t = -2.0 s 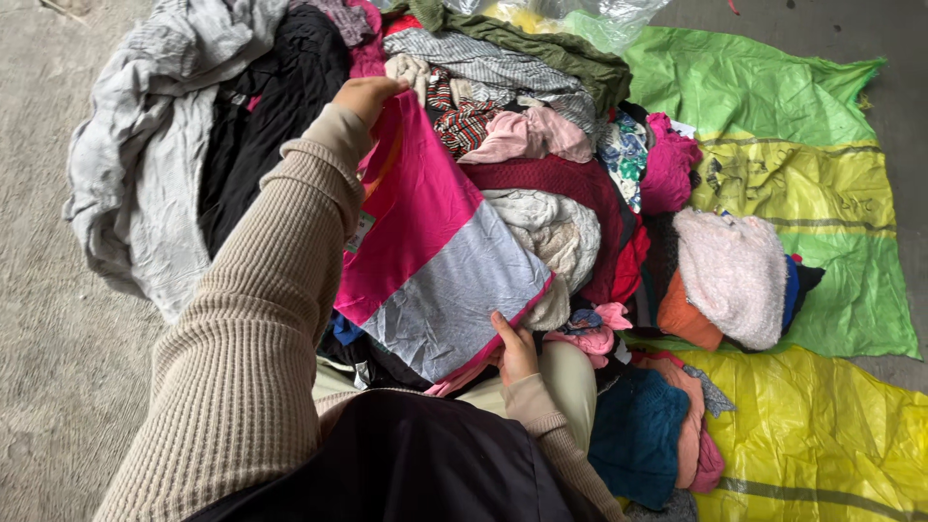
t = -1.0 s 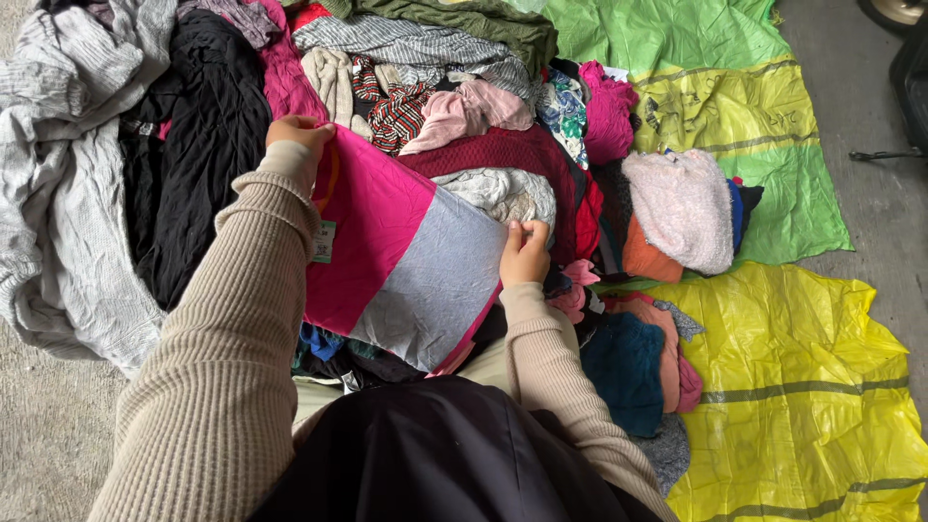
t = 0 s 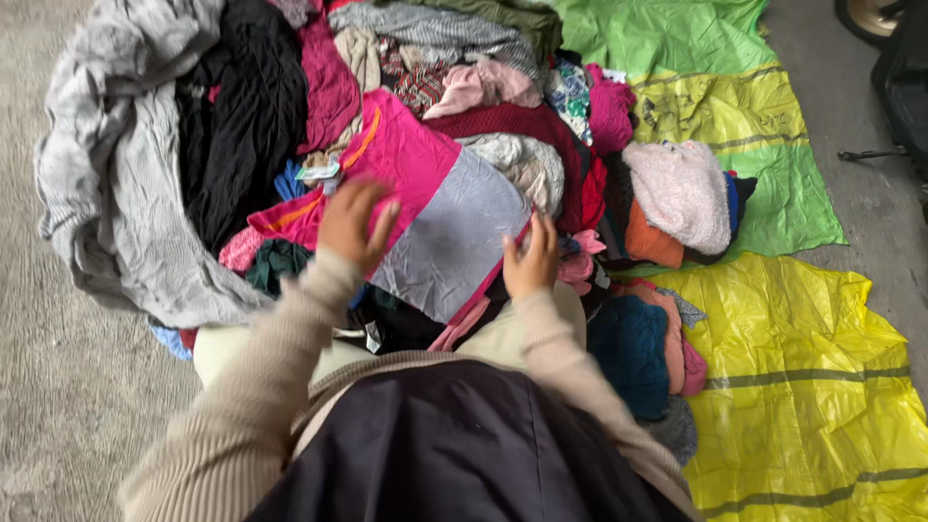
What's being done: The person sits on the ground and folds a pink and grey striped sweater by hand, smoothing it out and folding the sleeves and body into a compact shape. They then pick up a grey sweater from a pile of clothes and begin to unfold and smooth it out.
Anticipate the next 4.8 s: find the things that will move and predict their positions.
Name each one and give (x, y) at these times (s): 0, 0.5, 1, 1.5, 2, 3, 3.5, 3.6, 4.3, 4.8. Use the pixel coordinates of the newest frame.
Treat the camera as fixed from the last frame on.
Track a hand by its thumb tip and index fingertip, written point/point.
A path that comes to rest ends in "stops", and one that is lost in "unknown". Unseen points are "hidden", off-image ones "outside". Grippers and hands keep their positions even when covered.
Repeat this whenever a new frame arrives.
pink and grey striped sweater: (413, 210) (408, 212) (527, 252) (694, 293) (722, 95) (614, 100) stops
light grey ribbed sweater: (508, 152) (508, 152) (508, 152) (508, 152) (508, 152) (508, 152) (430, 150) (418, 145) (455, 155) (422, 26)
left hand: (397, 208)/(393, 194) (424, 285)/(420, 302) (525, 289)/(528, 251) (667, 259)/(662, 250) (689, 82)/(679, 55) (554, 221)/(546, 196) (391, 227)/(391, 177) (393, 212)/(383, 152) (413, 173)/(404, 177) outside
right hand: (501, 237)/(533, 214) (475, 244)/(481, 240) (606, 270)/(598, 250) (770, 290)/(762, 276) (785, 91)/(784, 92) (572, 156)/(578, 136) (446, 182)/(449, 159) (451, 188)/(451, 171) (516, 163)/(516, 136) (550, 79)/(544, 73)

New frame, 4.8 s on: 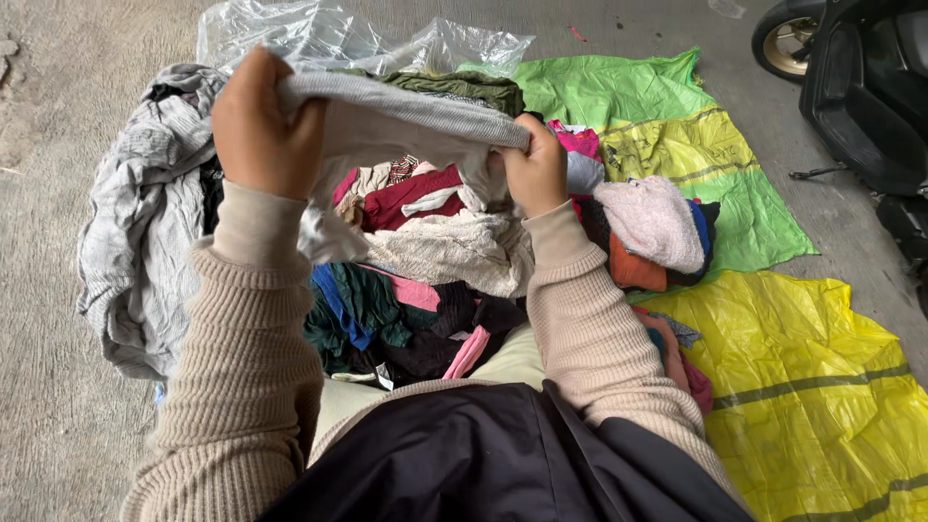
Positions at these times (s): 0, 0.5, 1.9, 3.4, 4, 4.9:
light grey ribbed sweater: (399, 123) (566, 187) (455, 270) (401, 297) (398, 225) (406, 230)
left hand: (315, 111)/(304, 98) (503, 257)/(474, 166) (322, 285)/(335, 283) unknown
right hand: (505, 145)/(500, 142) (545, 154)/(546, 161) (601, 275)/(601, 268) (718, 230)/(695, 237) (492, 304)/(517, 271) (516, 293)/(539, 260)

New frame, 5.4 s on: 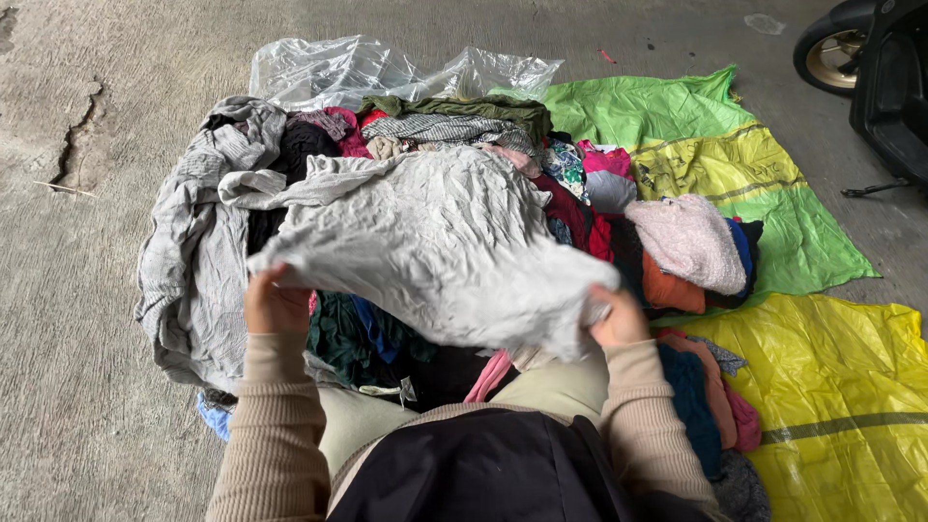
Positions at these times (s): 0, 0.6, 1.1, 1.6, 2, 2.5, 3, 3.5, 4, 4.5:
light grey ribbed sweater: (435, 246) (433, 220) (449, 212) (451, 203) (457, 206) (429, 257) (431, 262) (431, 261) (428, 259) (445, 205)
small yellow tag: (370, 304) (377, 271) (360, 239) (334, 189) hidden hidden hidden (299, 304) hidden hidden
left hand: (282, 265)/(285, 253) (359, 250)/(353, 255) (311, 180)/(302, 174) (327, 203)/(351, 199) (349, 185)/(369, 181) (310, 315)/(298, 332) (292, 352)/(296, 317) (321, 322)/(292, 308) (345, 210)/(318, 222) (313, 109)/(305, 108)
right hand: (585, 287)/(581, 278) (581, 270)/(568, 273) (660, 267)/(634, 257) (657, 258)/(622, 239) (637, 272)/(611, 253) (653, 290)/(647, 272) (615, 309)/(619, 288) (569, 310)/(571, 299) (505, 199)/(526, 180) (574, 95)/(582, 86)

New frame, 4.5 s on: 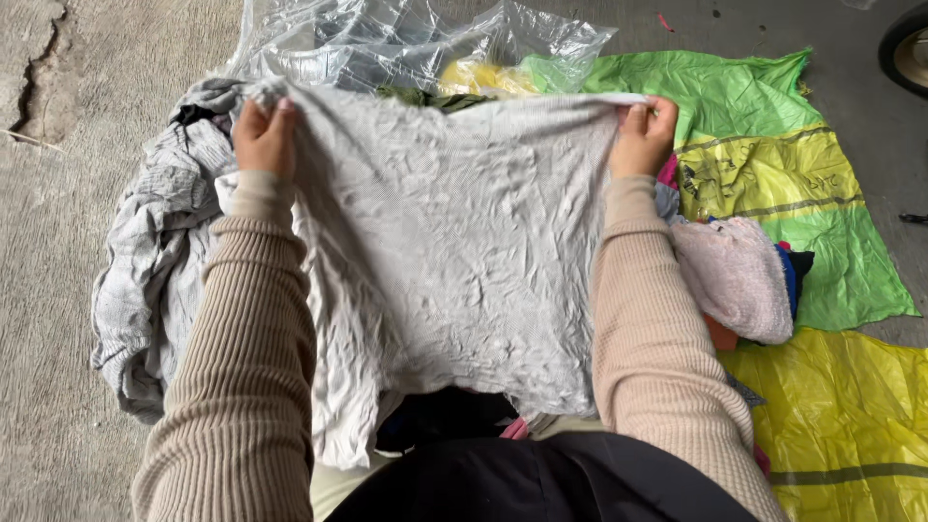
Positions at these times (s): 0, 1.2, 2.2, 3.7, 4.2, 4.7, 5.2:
light grey ribbed sweater: (457, 239) (432, 267) (443, 259) (427, 283) (425, 284) (417, 273) (418, 273)
left hand: (296, 107)/(286, 103) (249, 269)/(234, 271) (366, 230)/(331, 197) (359, 325)/(309, 289) (312, 390)/(277, 369) (290, 398)/(281, 428) (282, 399)/(279, 399)
right hand: (635, 112)/(647, 101) (479, 303)/(484, 272) (478, 307)/(484, 273) (502, 344)/(528, 309) (545, 385)/(588, 357) (564, 375)/(577, 375) (568, 377)/(575, 360)

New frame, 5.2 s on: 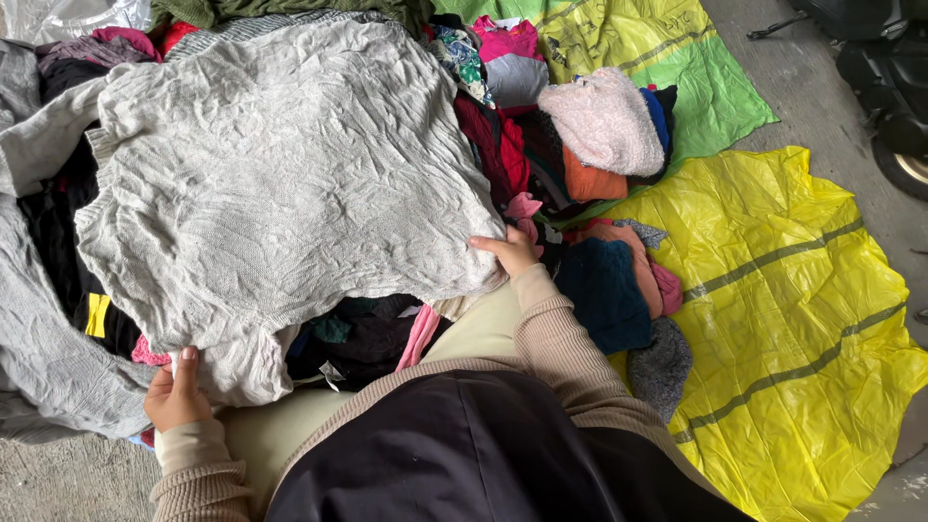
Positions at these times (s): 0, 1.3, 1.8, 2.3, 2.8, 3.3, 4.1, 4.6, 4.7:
light grey ribbed sweater: (283, 181) (301, 188) (299, 190) (305, 197) (307, 189) (275, 199) (262, 213) (283, 210) (285, 204)
left hand: (188, 349)/(187, 351) (185, 349)/(188, 358) (187, 351)/(186, 354) (191, 351)/(188, 353) (216, 340)/(222, 351) (193, 333)/(174, 295) (231, 344)/(249, 338) (187, 347)/(194, 352) (180, 357)/(186, 359)
right hand: (471, 241)/(475, 226) (465, 188)/(466, 172) (476, 168)/(475, 161) (490, 166)/(496, 158) (345, 286)/(345, 274) (241, 361)/(248, 329) (261, 397)/(218, 276) (282, 325)/(279, 325) (277, 355)/(278, 350)

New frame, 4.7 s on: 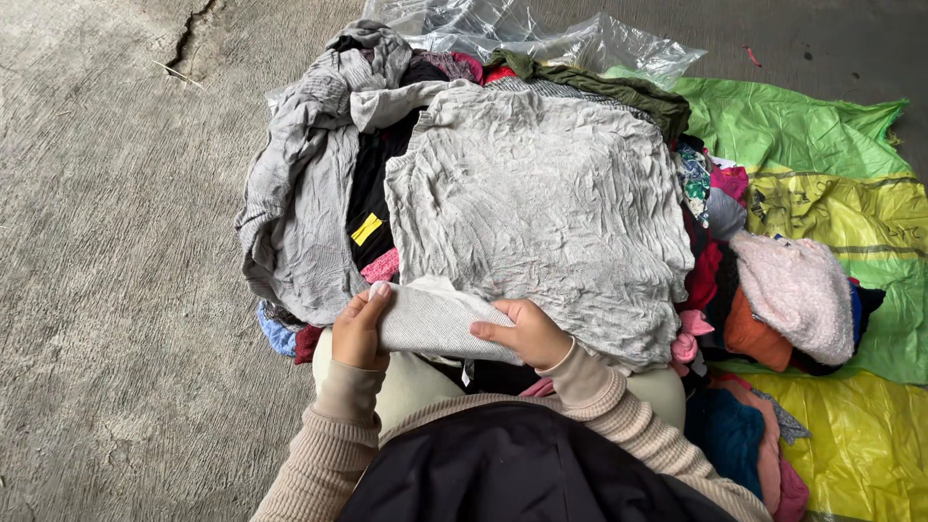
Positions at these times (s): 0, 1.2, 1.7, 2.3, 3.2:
left hand: (388, 285)/(386, 289) (390, 246)/(408, 254) (429, 250)/(421, 250) (394, 286)/(372, 275) (388, 214)/(378, 232)
right hand: (469, 322)/(467, 320) (502, 350)/(496, 336) (506, 349)/(480, 319) (499, 326)/(502, 291) (518, 272)/(530, 248)

